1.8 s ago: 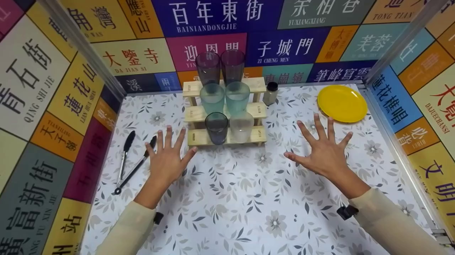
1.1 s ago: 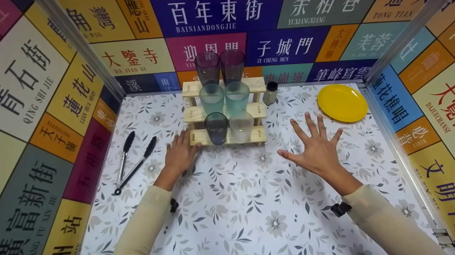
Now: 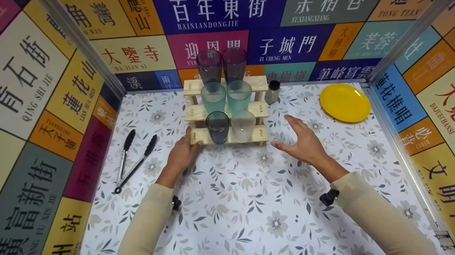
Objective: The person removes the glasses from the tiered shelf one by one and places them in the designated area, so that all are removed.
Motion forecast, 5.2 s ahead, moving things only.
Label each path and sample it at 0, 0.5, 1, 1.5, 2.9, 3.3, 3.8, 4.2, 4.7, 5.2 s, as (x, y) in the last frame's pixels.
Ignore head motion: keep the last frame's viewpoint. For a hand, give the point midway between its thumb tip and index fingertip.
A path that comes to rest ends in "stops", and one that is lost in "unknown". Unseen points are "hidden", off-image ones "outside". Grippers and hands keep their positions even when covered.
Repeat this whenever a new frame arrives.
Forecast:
frosted clear glass: (242, 125) (242, 125) (242, 125) (243, 125) (246, 125) (258, 123) (277, 120) (287, 119) stops
right hand: (283, 126) (271, 123) (260, 121) (249, 120) (247, 119) (259, 117) (279, 114) (289, 111) (293, 109) (294, 108)

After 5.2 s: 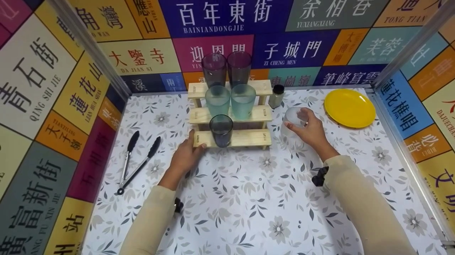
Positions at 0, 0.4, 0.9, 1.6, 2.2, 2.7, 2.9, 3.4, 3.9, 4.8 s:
right hand: (298, 113) (299, 112) (301, 109) (283, 111) (259, 120) (239, 127) (235, 126) (226, 124) stops

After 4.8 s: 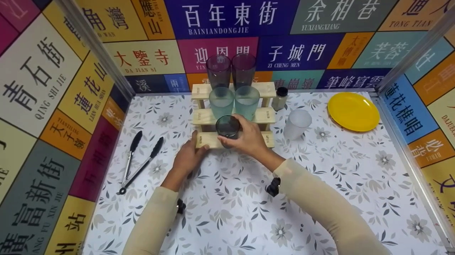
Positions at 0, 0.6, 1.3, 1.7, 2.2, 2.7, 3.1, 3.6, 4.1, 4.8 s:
dark grey glass: (227, 131) (242, 130) (258, 129) (270, 131) (286, 133) (301, 134) (313, 133) (323, 129) (324, 123) (320, 122)
right hand: (229, 124) (243, 123) (259, 123) (270, 124) (286, 127) (302, 127) (314, 126) (325, 122) (327, 114) (323, 113)

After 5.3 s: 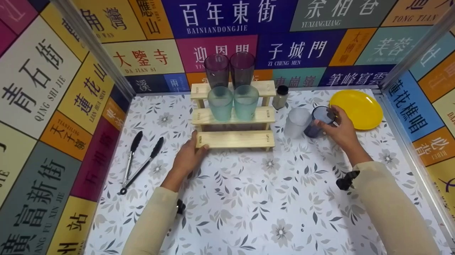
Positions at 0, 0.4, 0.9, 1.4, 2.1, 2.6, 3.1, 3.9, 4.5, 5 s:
frosted teal glass: (246, 102) (246, 102) (246, 102) (246, 102) (246, 102) (246, 102) (246, 102) (246, 101) (249, 101) (261, 99)
right hand: (329, 109) (340, 97) (311, 92) (289, 92) (266, 96) (255, 96) (249, 95) (246, 92) (249, 90) (260, 91)

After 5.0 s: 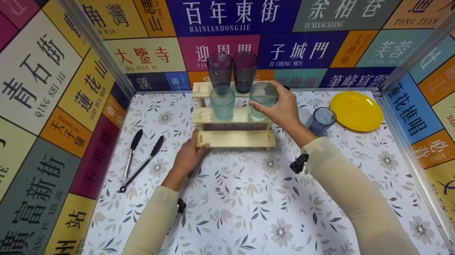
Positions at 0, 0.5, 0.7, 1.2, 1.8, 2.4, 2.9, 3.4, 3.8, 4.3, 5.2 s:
frosted teal glass: (262, 99) (275, 99) (281, 99) (298, 98) (320, 98) (343, 100) (357, 101) (355, 112) (350, 118) (347, 121) (344, 122)
right hand: (262, 91) (275, 92) (281, 91) (300, 87) (322, 87) (347, 88) (360, 90) (358, 101) (355, 108) (353, 111) (348, 113)

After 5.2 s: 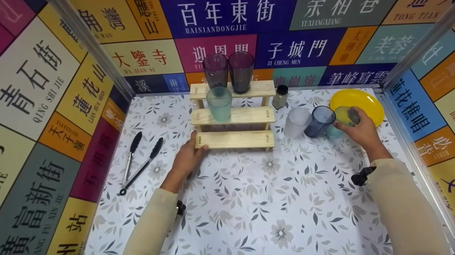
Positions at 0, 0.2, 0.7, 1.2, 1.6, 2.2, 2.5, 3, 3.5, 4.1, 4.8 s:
right hand: (348, 111) (348, 111) (350, 110) (352, 107) (342, 98) (306, 97) (289, 100) (261, 103) (241, 104) (230, 102) (223, 96)

